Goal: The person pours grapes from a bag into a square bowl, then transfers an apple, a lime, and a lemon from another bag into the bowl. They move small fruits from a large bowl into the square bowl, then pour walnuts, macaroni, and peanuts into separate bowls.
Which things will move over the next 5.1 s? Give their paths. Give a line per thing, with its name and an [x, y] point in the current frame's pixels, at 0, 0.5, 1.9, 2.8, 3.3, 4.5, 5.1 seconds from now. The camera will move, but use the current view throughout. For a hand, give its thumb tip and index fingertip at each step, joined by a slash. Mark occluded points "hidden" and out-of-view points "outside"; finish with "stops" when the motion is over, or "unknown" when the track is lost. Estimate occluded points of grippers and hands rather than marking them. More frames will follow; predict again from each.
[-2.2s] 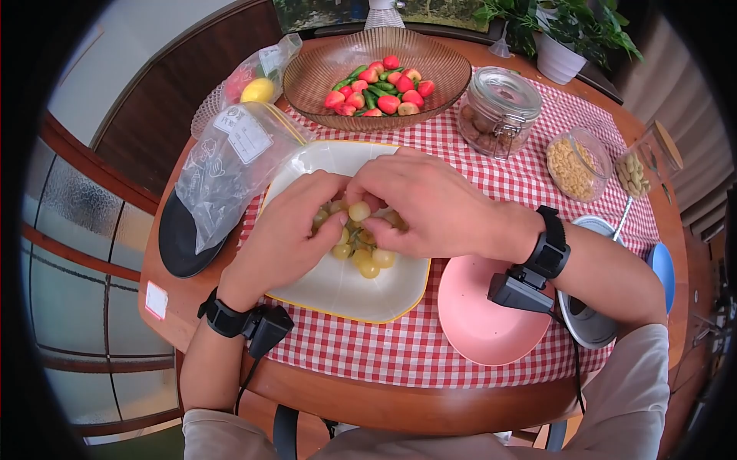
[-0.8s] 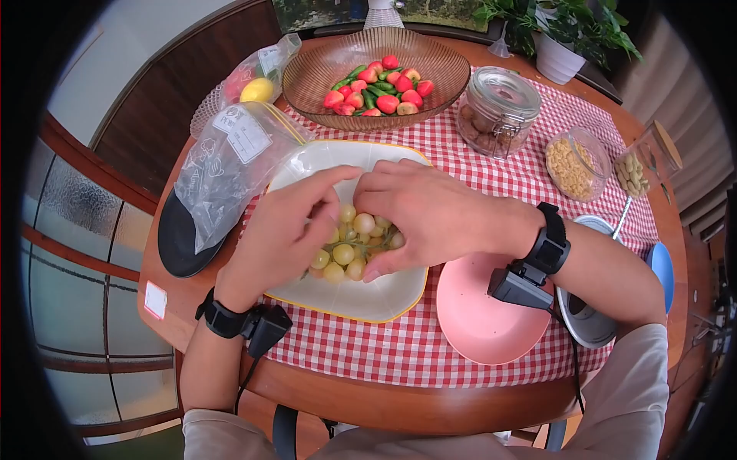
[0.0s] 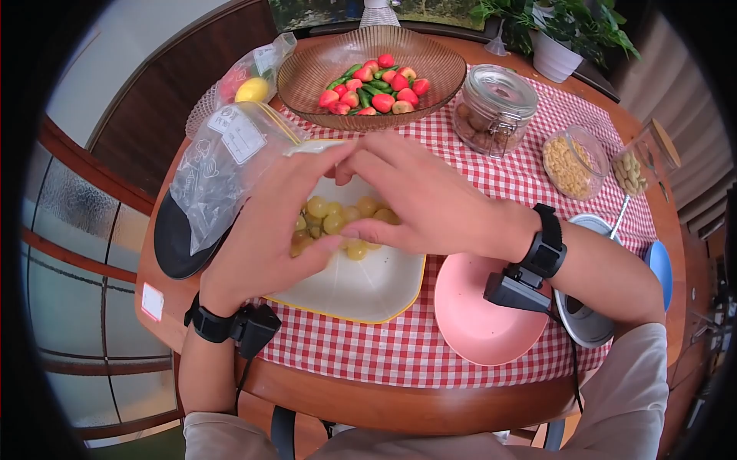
bunch of green grapes: [343, 225] [347, 221] [333, 197] [349, 206] [353, 219] [355, 213] [350, 207]
left hand: [330, 240]/[353, 146] [331, 243]/[332, 207] [325, 216]/[316, 199] [343, 241]/[336, 175] [339, 235]/[335, 215] [358, 247]/[347, 211] [356, 219]/[340, 207]
right hand: [352, 234]/[349, 185] [364, 235]/[363, 210] [356, 220]/[344, 181] [364, 233]/[357, 167] [383, 220]/[355, 193] [387, 210]/[362, 183] [379, 224]/[352, 179]

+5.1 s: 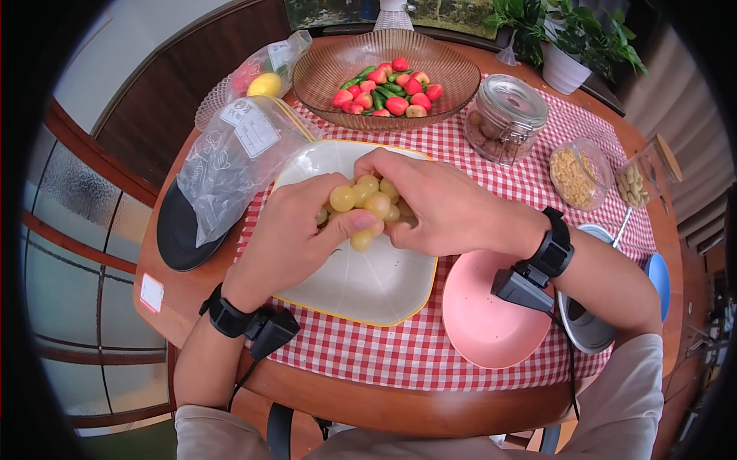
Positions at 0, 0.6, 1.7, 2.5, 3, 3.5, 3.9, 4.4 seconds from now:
bunch of green grapes: [364, 207] [364, 223] [363, 234] [365, 228] [362, 215] [360, 202] [363, 207] [358, 223]
left hand: [370, 218]/[353, 206] [347, 208]/[347, 206] [340, 219]/[351, 219] [340, 218]/[361, 203] [350, 210]/[348, 195] [358, 235]/[348, 198] [351, 221]/[347, 183] [360, 249]/[346, 210]
right hand: [391, 225]/[367, 179] [385, 210]/[374, 185] [386, 210]/[398, 206] [389, 205]/[389, 187] [372, 198]/[378, 170] [366, 245]/[357, 177] [366, 221]/[370, 172] [378, 244]/[363, 215]

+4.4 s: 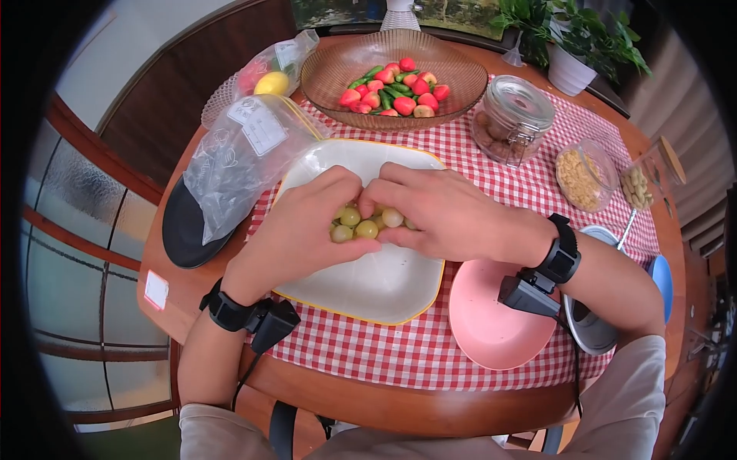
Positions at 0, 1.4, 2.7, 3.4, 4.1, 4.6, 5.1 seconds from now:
bunch of green grapes: [366, 222] [376, 216] [378, 209] [372, 204] [373, 222] [363, 209] [367, 209]
left hand: [368, 248]/[355, 209] [369, 226]/[360, 206] [369, 239]/[336, 221] [368, 235]/[357, 211] [371, 257]/[354, 209] [384, 251]/[365, 127] [367, 235]/[348, 201]
right hand: [385, 243]/[372, 214] [381, 239]/[378, 201] [384, 231]/[377, 191] [391, 223]/[370, 184] [390, 249]/[380, 204] [373, 232]/[362, 153] [385, 229]/[378, 192]

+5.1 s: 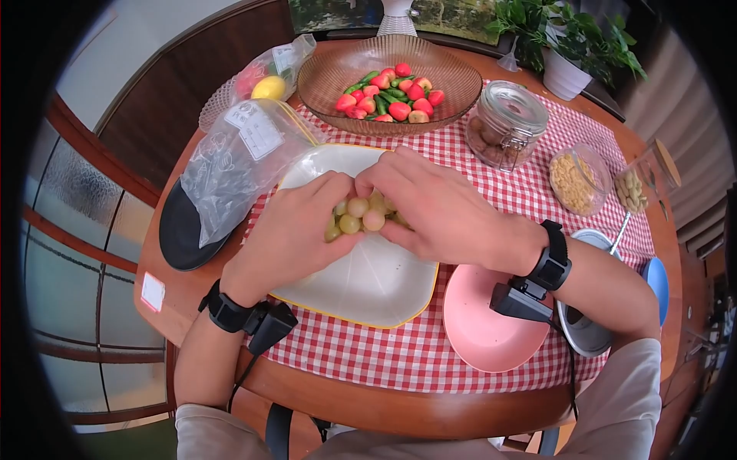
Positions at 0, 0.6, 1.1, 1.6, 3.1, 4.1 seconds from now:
bunch of green grapes: [362, 214] [357, 204] [346, 232] [344, 185] [359, 256] [353, 252]
left hand: [361, 239]/[343, 206] [372, 235]/[348, 146] [305, 273]/[349, 194] [320, 221]/[343, 135] [363, 262]/[359, 172] [341, 209]/[341, 172]
right hand: [379, 233]/[372, 197] [396, 205]/[375, 167] [372, 254]/[375, 197] [395, 195]/[368, 183] [369, 270]/[353, 202] [380, 287]/[335, 209]

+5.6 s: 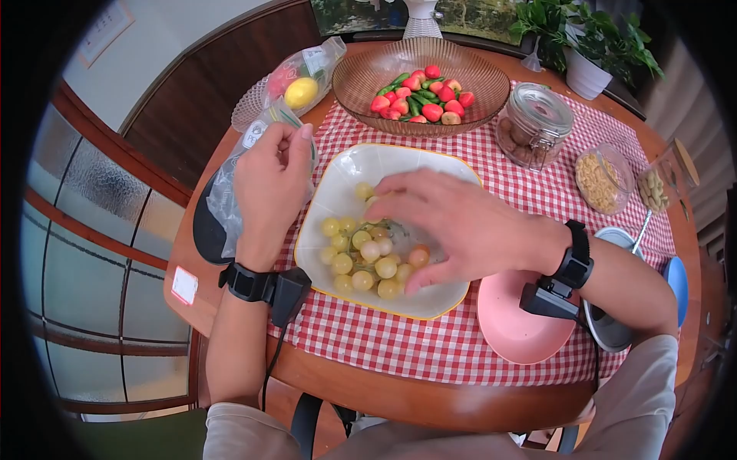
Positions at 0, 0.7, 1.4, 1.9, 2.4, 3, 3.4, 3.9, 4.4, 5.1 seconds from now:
bunch of green grapes: [368, 248] [392, 237] [396, 200] [414, 214] [364, 193] [287, 165] [298, 157] [291, 133] [195, 154] [236, 164]
clear zip bag with white label and yellow seal: [251, 172] [318, 116] [289, 149] [292, 166] [284, 140] [230, 110] [229, 102] [242, 76] [152, 120] [264, 137]
left hand: [314, 130]/[297, 143] [300, 152]/[285, 104] [348, 193]/[364, 145] [384, 217]/[418, 189] [338, 203]/[348, 168] [208, 172]/[202, 158] [239, 172]/[223, 151] [357, 164]/[240, 96] [171, 144]/[164, 141] [304, 181]/[300, 171]
right hand: [408, 268]/[382, 209] [427, 268]/[411, 253] [420, 215]/[417, 193] [400, 236]/[371, 214] [373, 242]/[330, 200] [381, 231]/[368, 208] [301, 159]/[273, 80] [324, 92]/[323, 97] [422, 209]/[415, 203] [463, 243]/[444, 229]

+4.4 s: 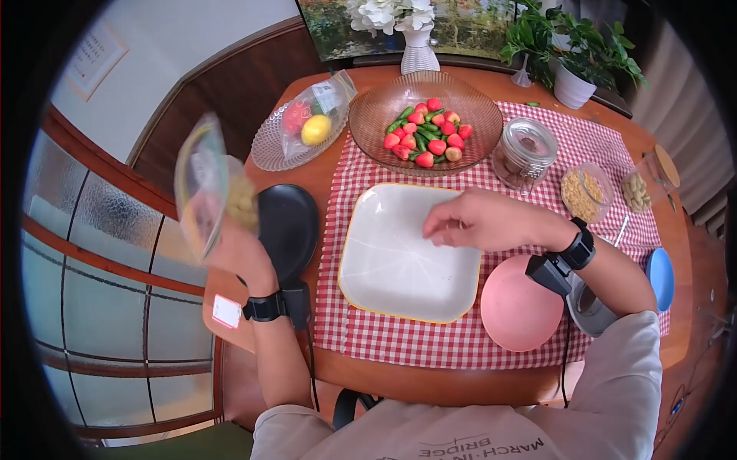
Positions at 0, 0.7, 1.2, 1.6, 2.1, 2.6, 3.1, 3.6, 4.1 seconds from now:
bunch of green grapes: [240, 202] [276, 208] [276, 208] [276, 208] [276, 208] [276, 208] [276, 208] [272, 207] [268, 112]
clear zip bag with white label and yellow seal: [217, 190] [317, 199] [341, 205] [341, 205] [341, 205] [341, 205] [341, 205] [302, 200] [258, 89]
clear zip bag with green seal: [316, 113] [316, 113] [316, 113] [330, 98] [372, 68] [436, 183] [455, 189] [479, 134] [469, 186]
red apple: [296, 118] [296, 118] [296, 118] [335, 107] [410, 92] [434, 147] [434, 225] [393, 222] [393, 222]
yellow lemon: [316, 130] [316, 130] [316, 130] [341, 119] [398, 97] [479, 209] [468, 260] [455, 231] [455, 231]
green lime: [321, 105] [321, 105] [343, 89] [366, 72] [409, 48] [446, 239] [412, 274] stops
left hand: [217, 196]/[208, 192] [337, 218]/[331, 209] [313, 128]/[309, 117] [337, 107]/[343, 95] [326, 21]/[320, 15] [384, 267]/[375, 256] [323, 256]/[312, 206] [283, 224]/[282, 208] [235, 104]/[236, 98]
right hand: [437, 242]/[431, 235] [470, 266]/[454, 254] [451, 246]/[439, 239] [455, 263]/[444, 253] [456, 232]/[426, 211] [509, 136]/[487, 138] [498, 126]/[483, 127] [568, 100]/[547, 98] [524, 132]/[515, 142]

